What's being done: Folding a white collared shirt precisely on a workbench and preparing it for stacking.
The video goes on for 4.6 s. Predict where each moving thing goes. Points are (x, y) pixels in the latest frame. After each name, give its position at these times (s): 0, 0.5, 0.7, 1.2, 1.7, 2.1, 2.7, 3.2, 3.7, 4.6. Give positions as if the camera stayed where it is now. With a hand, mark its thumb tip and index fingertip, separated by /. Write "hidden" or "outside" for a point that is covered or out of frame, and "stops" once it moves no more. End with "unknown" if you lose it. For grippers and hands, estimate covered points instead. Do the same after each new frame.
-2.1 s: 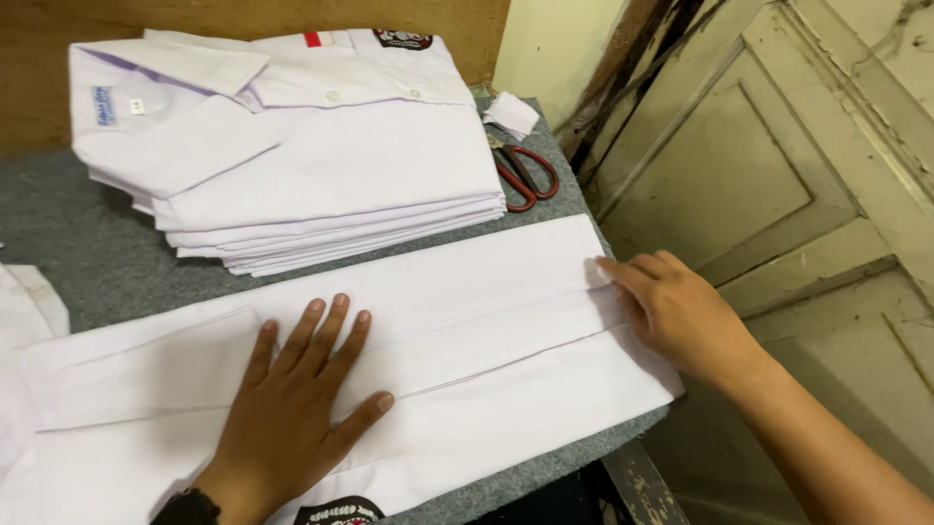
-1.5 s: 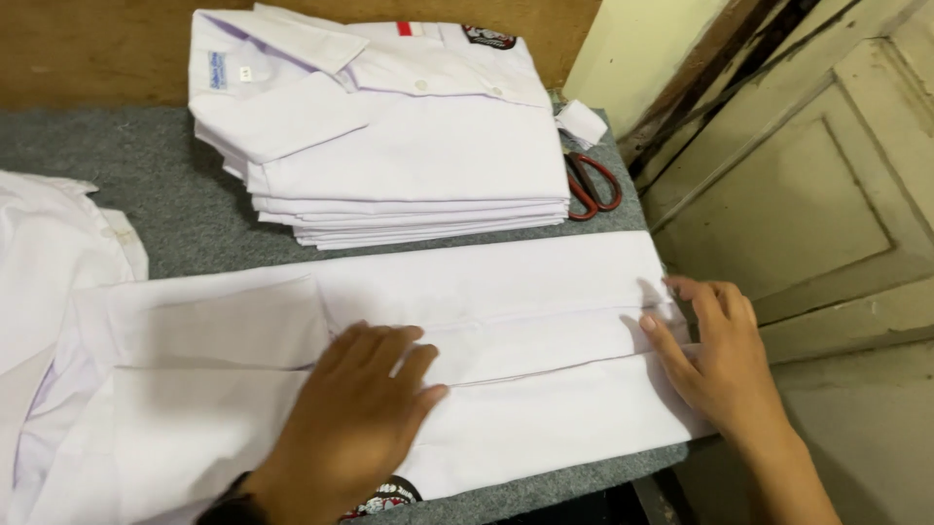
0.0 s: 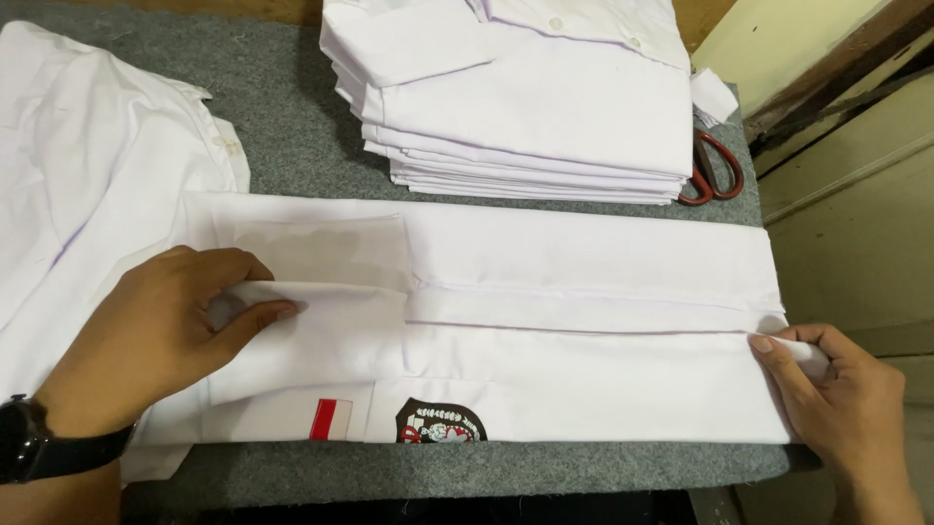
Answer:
white collared shirt with badge: (460, 324) (467, 329) (469, 327) (468, 329) (445, 331) (467, 315) (466, 307) (474, 309) (471, 336) (490, 330)
left hand: (289, 312)/(268, 309) (118, 379)/(99, 388) (146, 394)/(96, 394) (172, 381)/(138, 416) (300, 404)/(291, 393) (535, 492)/(527, 375) (539, 489)/(532, 377) (530, 451)/(551, 380) (250, 289)/(268, 266) (358, 282)/(384, 273)
right hand: (757, 345)/(774, 351) (814, 369)/(831, 359) (808, 376)/(826, 371) (782, 369)/(823, 370) (777, 376)/(799, 369) (800, 366)/(818, 388) (760, 346)/(781, 344) (680, 385)/(727, 313) (710, 344)/(708, 292) (693, 301)/(672, 272)

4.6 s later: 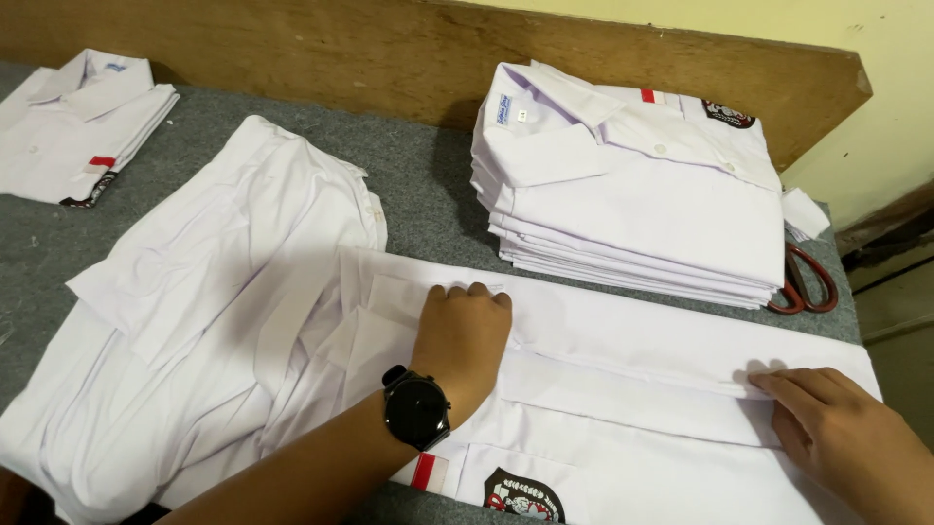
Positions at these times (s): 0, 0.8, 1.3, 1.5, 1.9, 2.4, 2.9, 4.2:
white collared shirt with badge: (569, 401) (559, 402) (544, 402) (524, 398) (554, 407) (559, 399) (546, 367) (539, 380)
left hand: (458, 338)/(482, 333) (341, 301)/(394, 277) (324, 320)/(377, 302) (303, 336)/(352, 316) (327, 367)/(376, 333) (500, 344)/(502, 276) (502, 367)/(516, 283) (617, 429)/(617, 366)
right hand: (779, 407)/(756, 374) (812, 401)/(779, 374) (831, 426)/(793, 386) (851, 432)/(797, 392) (849, 460)/(809, 394) (646, 373)/(655, 312) (754, 374)/(801, 328) (839, 406)/(905, 477)

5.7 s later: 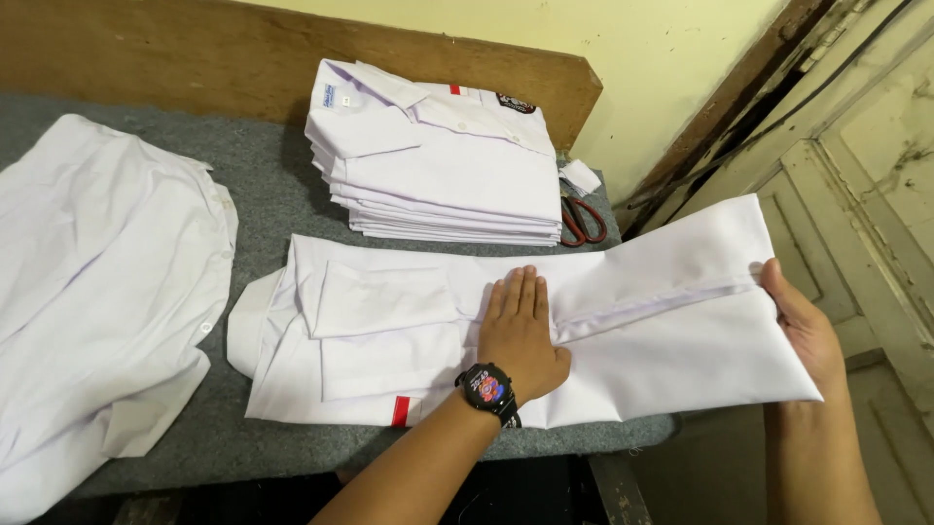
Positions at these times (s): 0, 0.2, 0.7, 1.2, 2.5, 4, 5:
white collared shirt with badge: (525, 332) (527, 329) (479, 320) (388, 330) (402, 333) (404, 305) (396, 321)
left hand: (561, 348)/(539, 287) (564, 339)/(541, 282) (520, 342)/(525, 320) (300, 247)/(330, 287) (317, 303)/(292, 283) (475, 417)/(529, 277) (391, 402)/(398, 257)
right hand: (768, 263)/(729, 268) (764, 252)/(730, 258) (625, 203)/(613, 220) (313, 276)/(355, 260) (514, 405)/(515, 378) (484, 402)/(518, 339) (420, 354)/(438, 256)

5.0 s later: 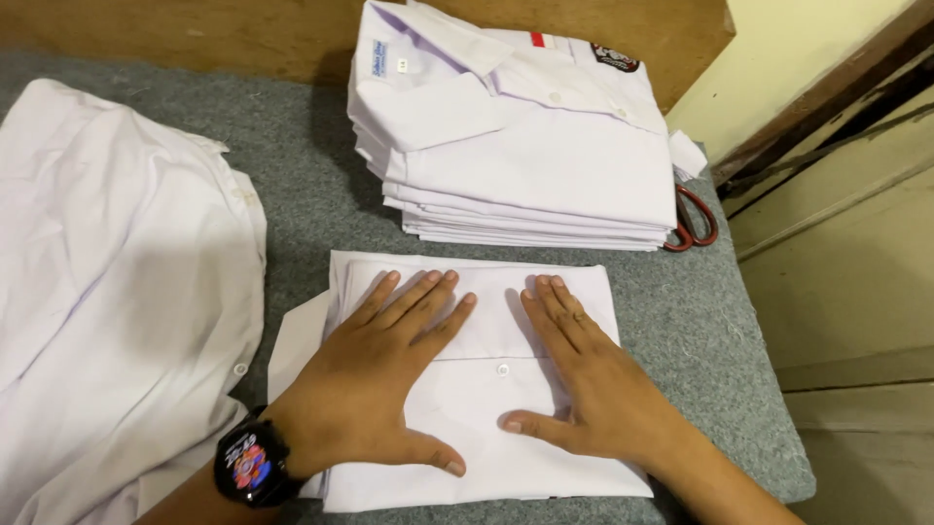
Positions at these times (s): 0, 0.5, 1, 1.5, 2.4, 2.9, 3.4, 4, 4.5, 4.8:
white collared shirt with badge: (470, 379) (458, 375) (452, 378) (457, 370) (454, 372) (461, 374) (450, 380) stops
left hand: (463, 473)/(475, 300) (440, 485)/(433, 329) (423, 493)/(424, 331) (381, 472)/(396, 364) (378, 476)/(393, 364) (307, 437)/(283, 456) (327, 485)/(278, 472) (349, 481)/(286, 447) (345, 474)/(274, 411) (339, 472)/(294, 417)
right hand: (502, 423)/(524, 293) (423, 418)/(419, 404) (520, 406)/(526, 413) (648, 390)/(658, 353) (518, 414)/(528, 430) (616, 354)/(630, 315) (347, 269)/(349, 269) (342, 263)/(364, 281) (334, 272)/(354, 279) (344, 262)/(392, 280)

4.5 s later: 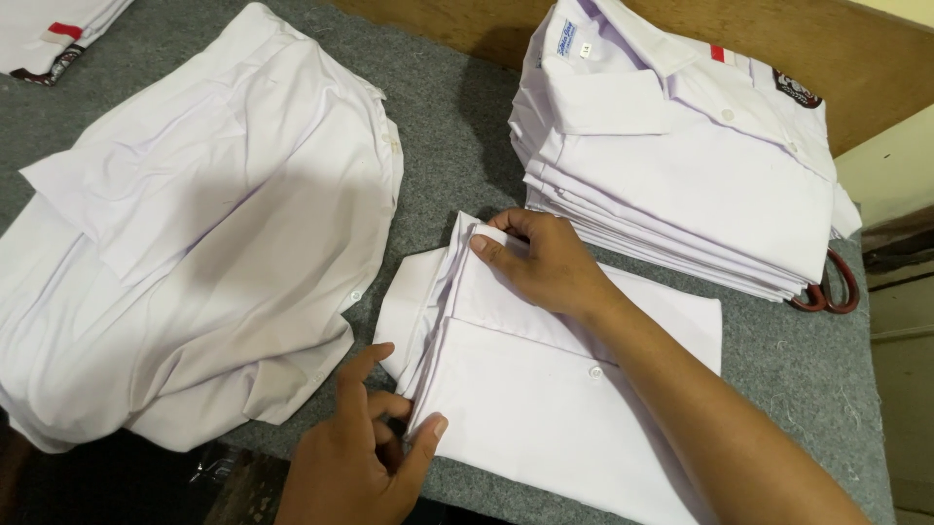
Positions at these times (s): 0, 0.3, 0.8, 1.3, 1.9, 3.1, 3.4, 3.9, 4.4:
white collared shirt with badge: (559, 372) (560, 370) (565, 372) (569, 371) (576, 375) (645, 407) (701, 523) (619, 423) (619, 433)
left hand: (439, 426)/(386, 349) (436, 422)/(405, 360) (467, 390)/(449, 350) (511, 424)/(521, 252) (536, 456)/(569, 296) (447, 395)/(501, 305) (517, 453)/(526, 408) (569, 281)/(534, 239) (558, 295)/(527, 238)
right hand: (472, 238)/(484, 250) (484, 232)/(523, 260) (527, 254)/(515, 218) (654, 353)/(704, 292) (512, 472)/(596, 362) (616, 483)/(626, 485) outside (749, 349)/(807, 306) (726, 353)/(756, 311)

